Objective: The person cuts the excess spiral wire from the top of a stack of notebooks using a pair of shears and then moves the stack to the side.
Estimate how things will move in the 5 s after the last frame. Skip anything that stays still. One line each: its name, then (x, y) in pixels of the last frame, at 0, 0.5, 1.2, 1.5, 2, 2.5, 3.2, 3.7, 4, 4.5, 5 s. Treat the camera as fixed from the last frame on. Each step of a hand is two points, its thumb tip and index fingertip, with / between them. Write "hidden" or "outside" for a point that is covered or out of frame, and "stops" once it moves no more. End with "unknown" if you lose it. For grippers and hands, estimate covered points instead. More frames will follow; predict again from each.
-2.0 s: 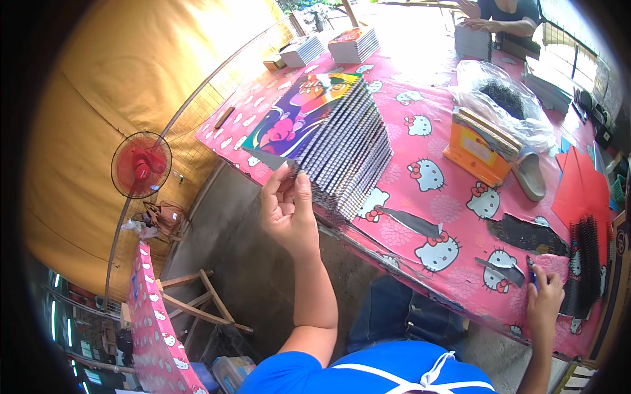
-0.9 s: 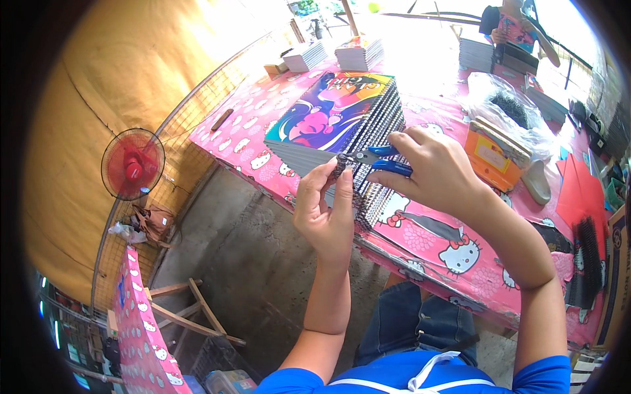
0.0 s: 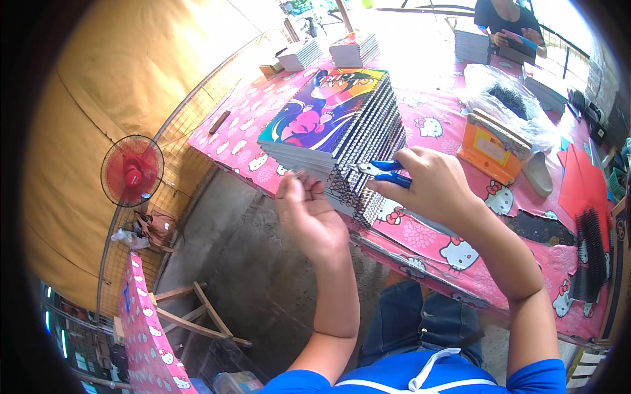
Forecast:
blue-handled wire cutters: (382, 171) (377, 168) (374, 174) (374, 180) (374, 182) (381, 189) (383, 190) (380, 190) (388, 196) (380, 196) (450, 196)
bunch of black spiral wire offcuts: (310, 187) (315, 198) (322, 202) (316, 204) (320, 205) (323, 206) (324, 211) (336, 214) (336, 215) (335, 217) (406, 222)
left hand: (291, 181)/(296, 171) (336, 177)/(322, 170) (334, 185)/(319, 174) (321, 184)/(318, 178) (330, 187)/(319, 180) (331, 187)/(326, 184) (332, 195)/(329, 191) (349, 196)/(340, 190) (322, 198)/(327, 196) (350, 201)/(341, 199) (396, 205)/(405, 191)
right hand: (371, 187)/(405, 171) (371, 185)/(400, 157) (370, 191)/(396, 162) (371, 198)/(404, 184) (371, 198)/(401, 185) (375, 204)/(405, 191) (376, 201)/(404, 182) (377, 204)/(402, 184) (383, 208)/(406, 188) (376, 209)/(401, 195) (458, 174)/(433, 199)

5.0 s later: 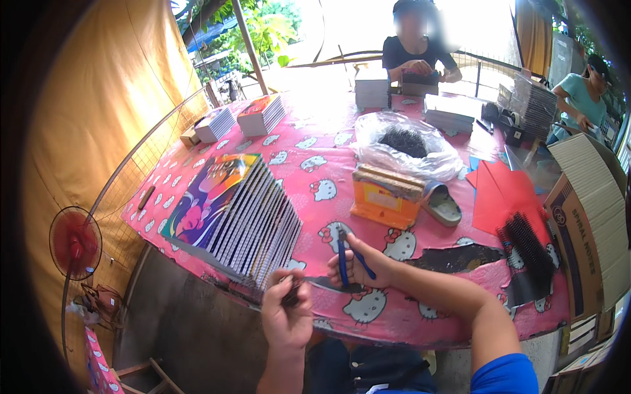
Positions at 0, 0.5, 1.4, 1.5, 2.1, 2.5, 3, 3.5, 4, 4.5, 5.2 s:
blue-handled wire cutters: (346, 256) (346, 265) (341, 261) (316, 269) (281, 264) (286, 267) (285, 269) (285, 274) (289, 278) (291, 281) (297, 282)
bunch of black spiral wire offcuts: (292, 294) (404, 137) hidden hidden hidden hidden hidden hidden hidden hidden hidden
left hand: (280, 281)/(285, 267) (406, 113)/(392, 132) (236, 312)/(217, 303) (252, 305)/(230, 296) (260, 279)/(252, 273) (242, 280)/(242, 278) (260, 279)/(249, 274) (259, 280)/(250, 279) (260, 283)/(254, 282) (262, 284)/(256, 283) (252, 289)/(253, 287)
right hand: (349, 234)/(330, 262) (343, 234)/(328, 261) (333, 248)/(330, 267) (309, 273)/(318, 277) (279, 280)/(289, 245) (281, 279)/(306, 265) (283, 282)/(304, 264) (281, 284)/(301, 270) (287, 288)/(307, 275) (288, 291)/(305, 277) (290, 290)/(308, 272)

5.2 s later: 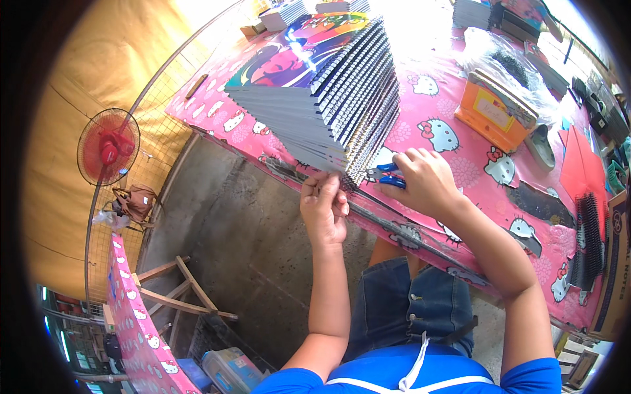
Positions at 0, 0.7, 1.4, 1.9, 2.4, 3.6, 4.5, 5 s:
blue-handled wire cutters: (385, 175) (378, 180) (376, 178) (380, 179) (376, 181) (467, 170) (406, 140) (373, 106)
bunch of black spiral wire offcuts: (318, 190) (331, 196) (332, 198) (337, 200) (336, 204) (507, 65) hidden hidden
left hand: (328, 175)/(327, 172) (343, 178)/(338, 180) (350, 184)/(341, 183) (354, 189)/(345, 185) (354, 191)/(340, 185) (526, 57)/(502, 54) (385, 44)/(370, 20) (374, 51)/(381, 50)
right hand: (377, 183)/(400, 166) (376, 195)/(395, 176) (377, 194)/(400, 177) (380, 196)/(399, 172) (382, 193)/(398, 172) (471, 144)/(450, 169) (406, 157)/(405, 126) (369, 124)/(374, 92)

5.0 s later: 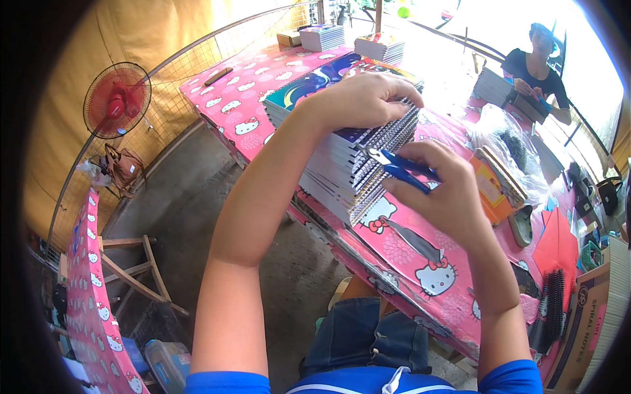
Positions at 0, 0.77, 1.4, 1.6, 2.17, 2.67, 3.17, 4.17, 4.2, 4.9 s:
blue-handled wire cutters: (396, 164) (390, 171) (388, 174) (385, 177) (381, 181) (382, 188) (382, 190) (375, 192) (377, 198) (374, 198)
left hand: (410, 114)/(414, 113) (421, 137)/(388, 132) (416, 133)/(386, 130) (423, 132)/(388, 130) (422, 138)/(381, 138) (425, 144)/(381, 140) (425, 147)/(379, 137) (414, 131)/(383, 136) stops
right hand: (390, 180)/(400, 151) (395, 182)/(392, 174) (388, 180)/(393, 170) (397, 172)/(392, 183) (389, 182)/(387, 184) (388, 182)/(385, 191) (389, 184)/(386, 192) (382, 198)/(380, 198) (384, 193)/(378, 203) (381, 206)/(382, 196)

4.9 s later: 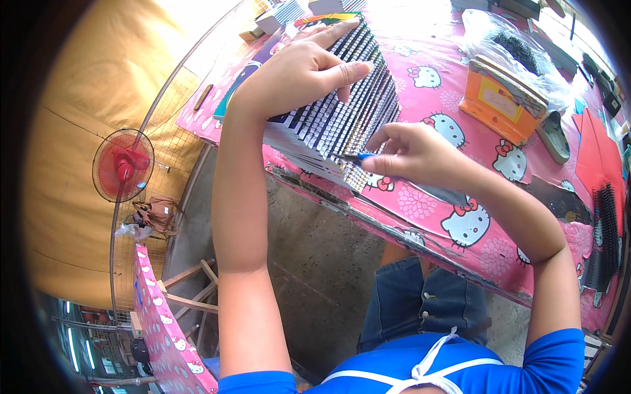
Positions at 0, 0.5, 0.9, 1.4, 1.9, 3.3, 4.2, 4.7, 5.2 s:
blue-handled wire cutters: (363, 159) (371, 162) (373, 159) (384, 157) (378, 165) (381, 171) (376, 176) (371, 178) (385, 179)
left hand: (364, 73)/(342, 90) (370, 76)/(344, 88) (361, 74)/(338, 90) (367, 77)/(338, 88) (365, 76)/(340, 90) (357, 71)/(338, 84) (365, 69)/(346, 82) (364, 67)/(347, 78) (343, 40)/(334, 48)
right hand: (369, 166)/(375, 152) (371, 156)/(386, 160) (377, 171)/(385, 145) (387, 174)/(393, 142) (379, 168)/(395, 162) (382, 184)/(391, 160) (377, 183)/(388, 169) (378, 187)/(385, 161) (388, 191)/(392, 164)

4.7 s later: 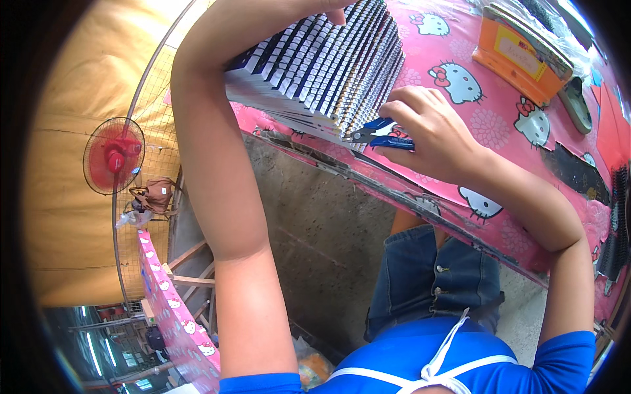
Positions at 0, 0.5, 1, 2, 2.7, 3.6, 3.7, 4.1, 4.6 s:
blue-handled wire cutters: (375, 136) (392, 137) (400, 132) (410, 136) (415, 133) (405, 136) (412, 133) (399, 131) (387, 131)
left hand: outside/(337, 17) outside (440, 257)/(440, 246) (500, 228)/(497, 209) (396, 236)/(397, 242) (393, 213)/(391, 213) (399, 202)/(401, 201) (491, 217)/(488, 196) (508, 196)/(507, 182)
right hand: (383, 146)/(391, 116) (396, 150)/(399, 119) (410, 146)/(403, 114) (419, 154)/(413, 119) (421, 153)/(412, 119) (417, 151)/(409, 117) (421, 148)/(412, 116) (407, 146)/(398, 120) (401, 144)/(389, 116)

